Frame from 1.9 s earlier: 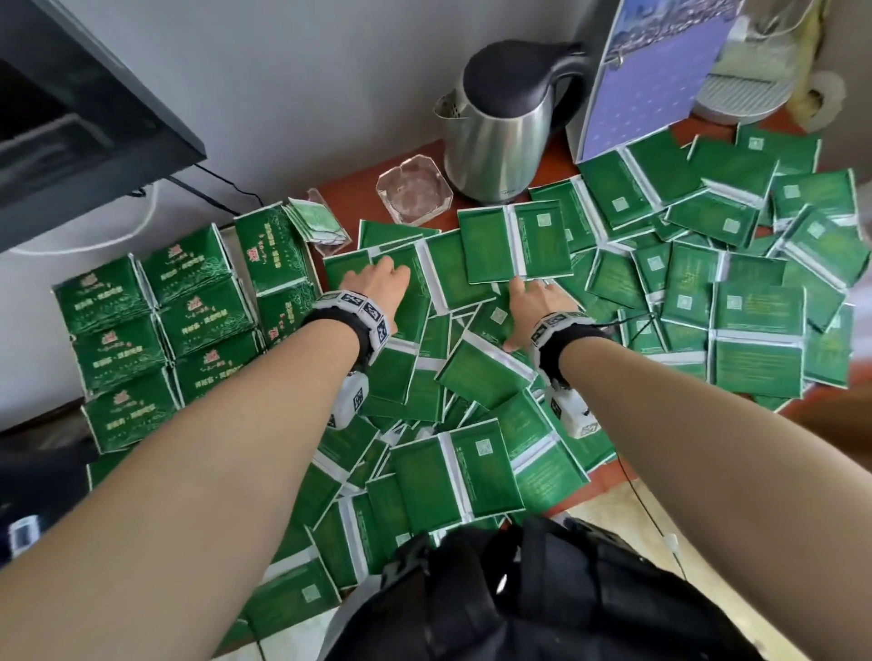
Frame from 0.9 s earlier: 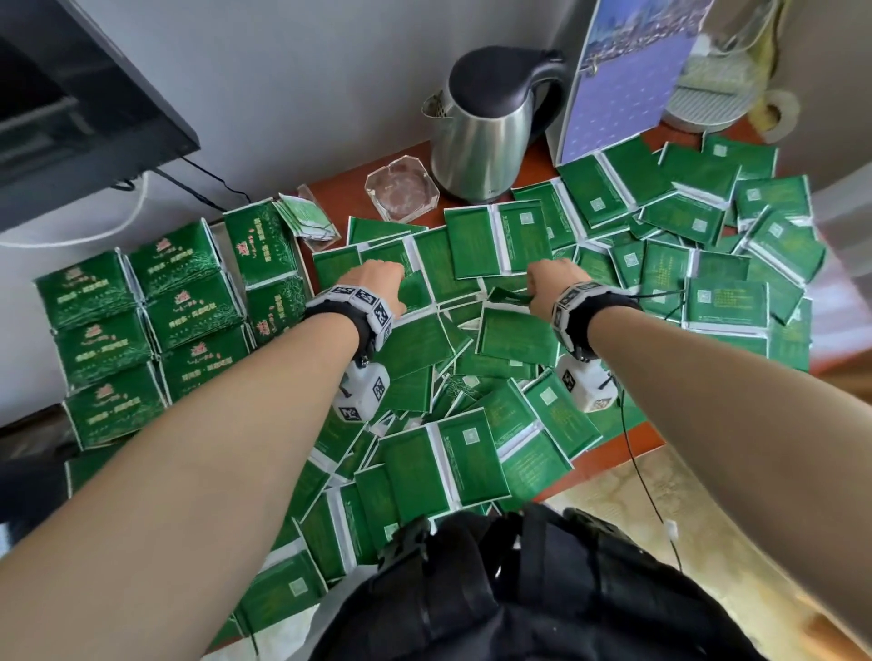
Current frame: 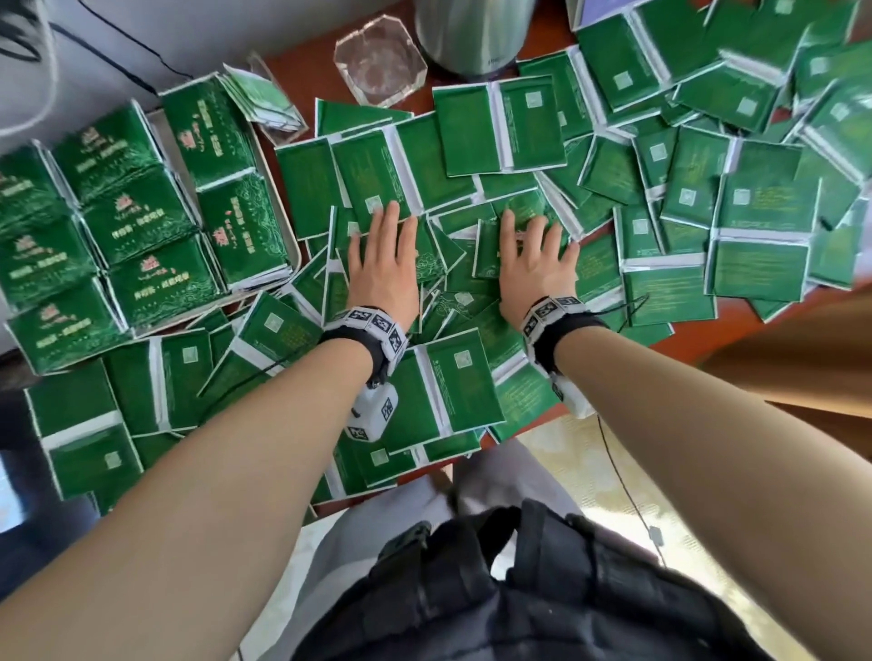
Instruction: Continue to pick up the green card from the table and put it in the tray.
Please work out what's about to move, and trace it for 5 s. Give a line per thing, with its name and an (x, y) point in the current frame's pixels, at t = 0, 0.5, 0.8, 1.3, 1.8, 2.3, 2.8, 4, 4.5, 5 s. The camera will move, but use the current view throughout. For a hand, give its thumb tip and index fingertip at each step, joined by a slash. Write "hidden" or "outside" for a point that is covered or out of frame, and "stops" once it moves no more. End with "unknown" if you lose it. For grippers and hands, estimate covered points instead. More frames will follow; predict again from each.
green card with white stripe: (402, 253) (398, 249) (391, 184) outside hidden hidden outside (57, 191) (59, 196) (59, 198)
green card with white stripe: (510, 248) (516, 242) (508, 187) outside hidden hidden outside (130, 162) stops
left hand: (395, 280)/(406, 215) (382, 276)/(420, 211) (345, 232)/(396, 135) unknown
right hand: (510, 273)/(515, 214) (533, 255)/(512, 202) (547, 216)/(505, 129) unknown

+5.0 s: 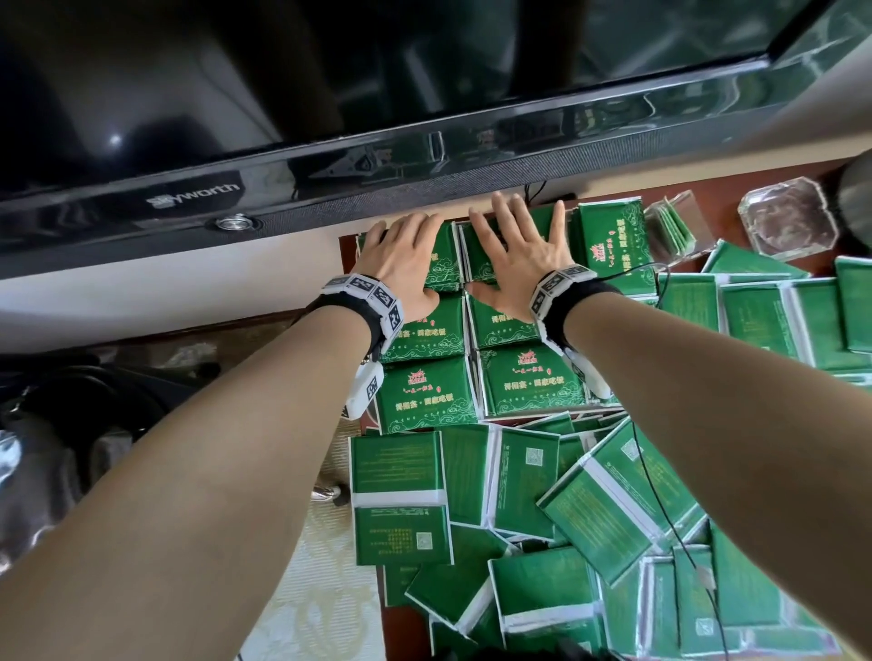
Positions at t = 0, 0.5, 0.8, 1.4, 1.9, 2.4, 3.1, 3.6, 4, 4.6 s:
green card with white stripe: (623, 500) (623, 500) (623, 500) (623, 500) (623, 500) (623, 500) (614, 492) (615, 497) (630, 498) (611, 526)
green card with white stripe: (763, 579) (763, 579) (763, 579) (763, 579) (763, 579) (763, 579) (763, 579) (781, 563) (809, 592) (762, 567)
left hand: (428, 294)/(434, 215) (445, 305)/(441, 224) (473, 382)/(465, 341) outside/(573, 621) outside (715, 588)/(704, 572) (631, 491)/(659, 444) (629, 492)/(652, 444) (644, 478)/(651, 443) (585, 565)/(648, 500)
right hand: (462, 280)/(475, 205) (504, 284)/(496, 219) (596, 382)/(592, 355) outside outside outside (781, 572)/(865, 544) (796, 573)/outside (857, 581)/(867, 573) (717, 599)/(785, 537)

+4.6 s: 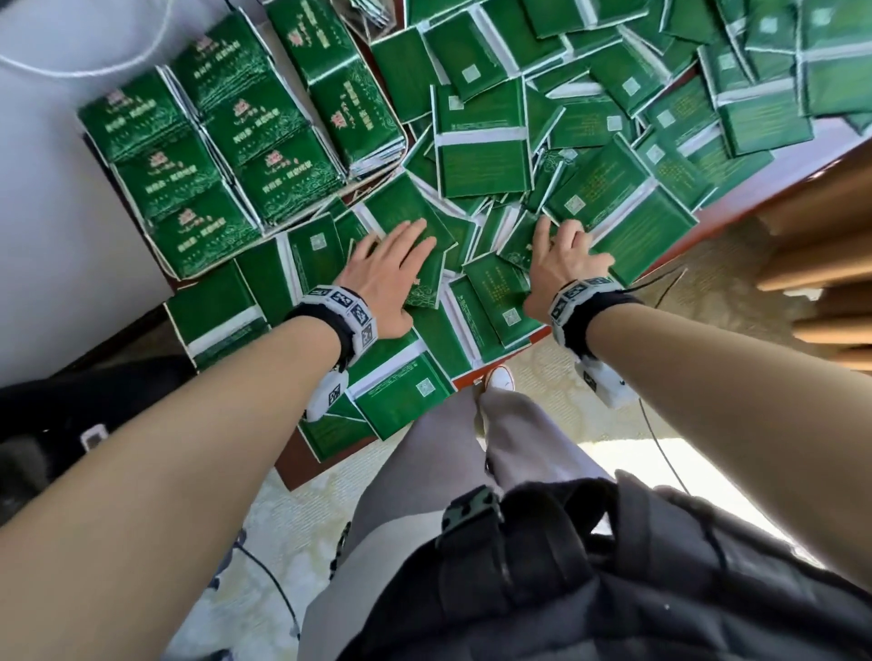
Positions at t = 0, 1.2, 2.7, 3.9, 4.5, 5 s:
green card with white stripe: (409, 273) (326, 232) (164, 168) stops
green card with white stripe: (534, 248) (486, 138) (248, 124) (259, 116) stops
left hand: (406, 317)/(428, 237) (295, 264)/(327, 165) (159, 193)/(152, 111) (236, 196)/(211, 146) (351, 242)/(352, 253) (621, 167)/(601, 178)
right hand: (523, 299)/(550, 221) (500, 210)/(438, 141) (279, 115)/(201, 89) (284, 154)/(257, 124) (454, 228)/(452, 237) (722, 162)/(721, 173)

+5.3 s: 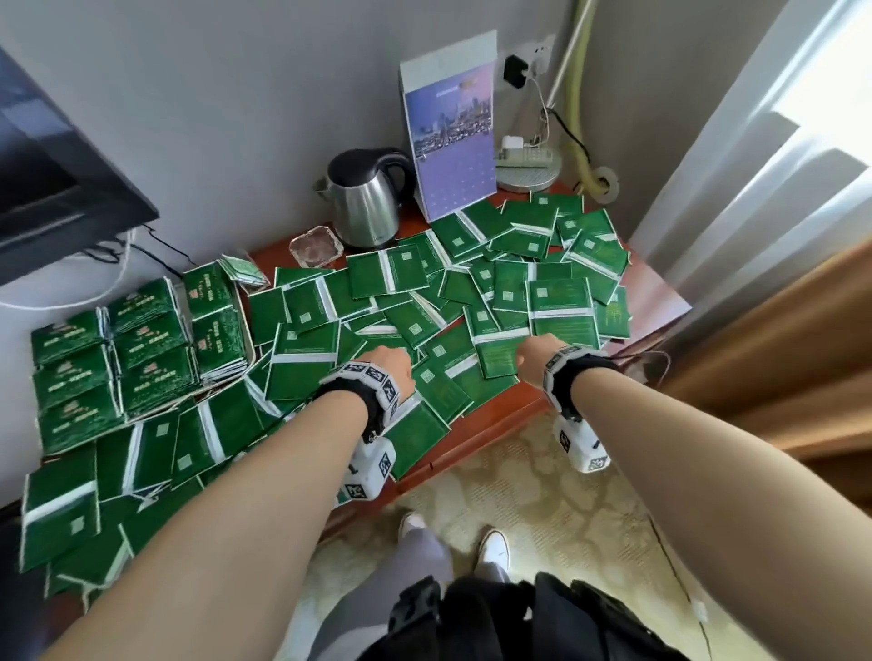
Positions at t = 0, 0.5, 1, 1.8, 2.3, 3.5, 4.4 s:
green card with white stripe: (525, 284) (525, 284) (520, 284) (520, 278) (474, 294) (476, 306) (404, 217)
green card with white stripe: (563, 312) (563, 312) (563, 312) (562, 308) (564, 297) (551, 314) (457, 203)
left hand: (405, 375)/(401, 382) (469, 316)/(464, 322) (503, 286)/(486, 275) (518, 290)/(503, 288) (469, 286)/(458, 270) (495, 329)/(487, 293) (381, 246)/(403, 189)
right hand: (528, 359)/(531, 370) (578, 320)/(577, 328) (567, 296)/(561, 277) (567, 293)/(564, 282) (580, 279)/(577, 285) (559, 327)/(549, 293) (474, 213)/(440, 186)

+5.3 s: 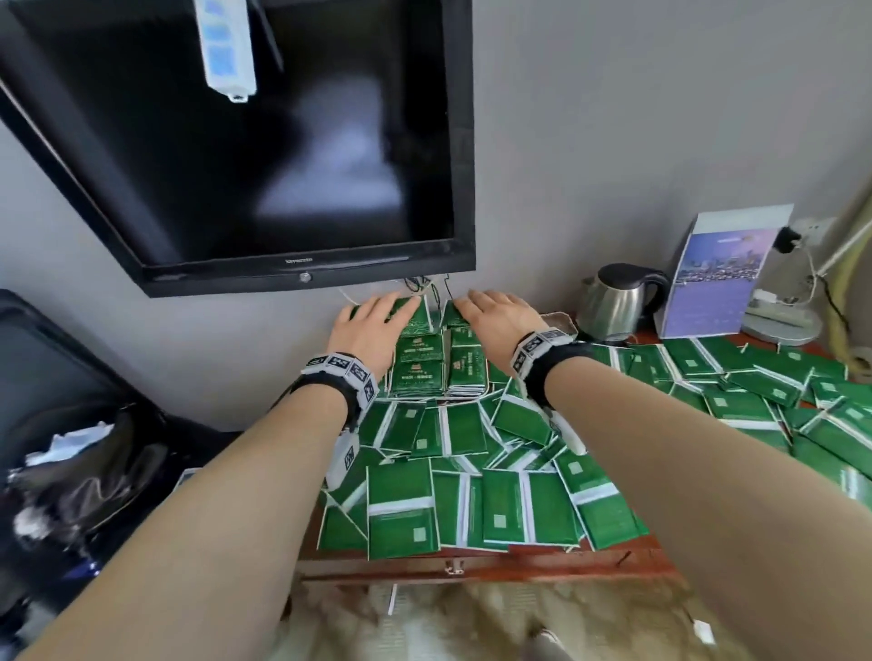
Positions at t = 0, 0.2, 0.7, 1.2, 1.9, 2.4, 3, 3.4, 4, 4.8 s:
green card with white stripe: (406, 316) (379, 329) (368, 329) (360, 374) stops
green card with white stripe: (463, 313) (436, 322) (420, 324) (410, 370) stops
left hand: (370, 339)/(413, 292) (351, 355)/(388, 308) (342, 344)/(376, 310) (339, 391)/(373, 364) (366, 395)/(380, 365) (377, 393)/(384, 368) (375, 456)/(380, 455) (393, 476)/(386, 459) (406, 498)/(399, 470) (408, 496)/(398, 465)
right hand: (492, 325)/(458, 291) (464, 333)/(431, 300) (442, 338)/(418, 312) (428, 379)/(401, 360) (417, 387)/(401, 357) (424, 383)/(421, 357) (464, 444)/(459, 449) (462, 464)/(464, 470) (461, 447)/(492, 429) (470, 432)/(485, 428)

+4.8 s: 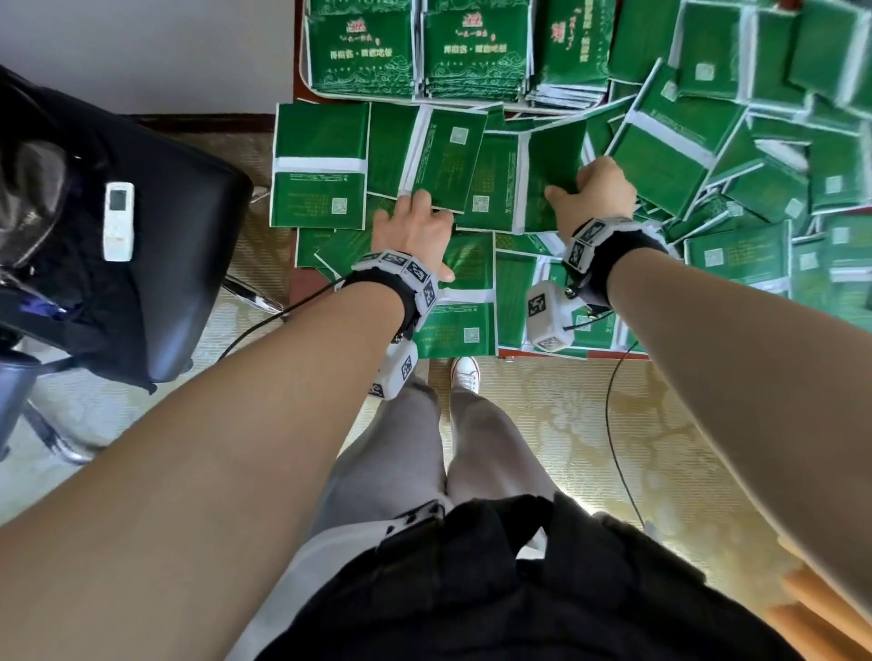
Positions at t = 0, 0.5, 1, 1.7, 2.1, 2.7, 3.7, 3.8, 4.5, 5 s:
green card with white stripe: (456, 296) (449, 267) (446, 297) (456, 322) (461, 327) (458, 205) outside outside (590, 5) (588, 6)
green card with white stripe: (523, 180) (561, 226) (532, 228) (534, 227) (537, 227) (555, 162) outside outside outside outside
left hand: (449, 279)/(431, 229) (433, 241)/(413, 219) (436, 296)/(454, 242) (466, 358)/(458, 271) (458, 365)/(463, 281) (456, 231)/(468, 145) (560, 27)/outside (574, 30)/outside (607, 33)/(534, 9) (607, 35)/(536, 8)
right hand: (557, 187)/(580, 182) (621, 219)/(609, 212) (542, 284)/(547, 211) (533, 269)/(543, 204) (547, 263)/(546, 200) (591, 197)/(564, 140) outside outside outside outside

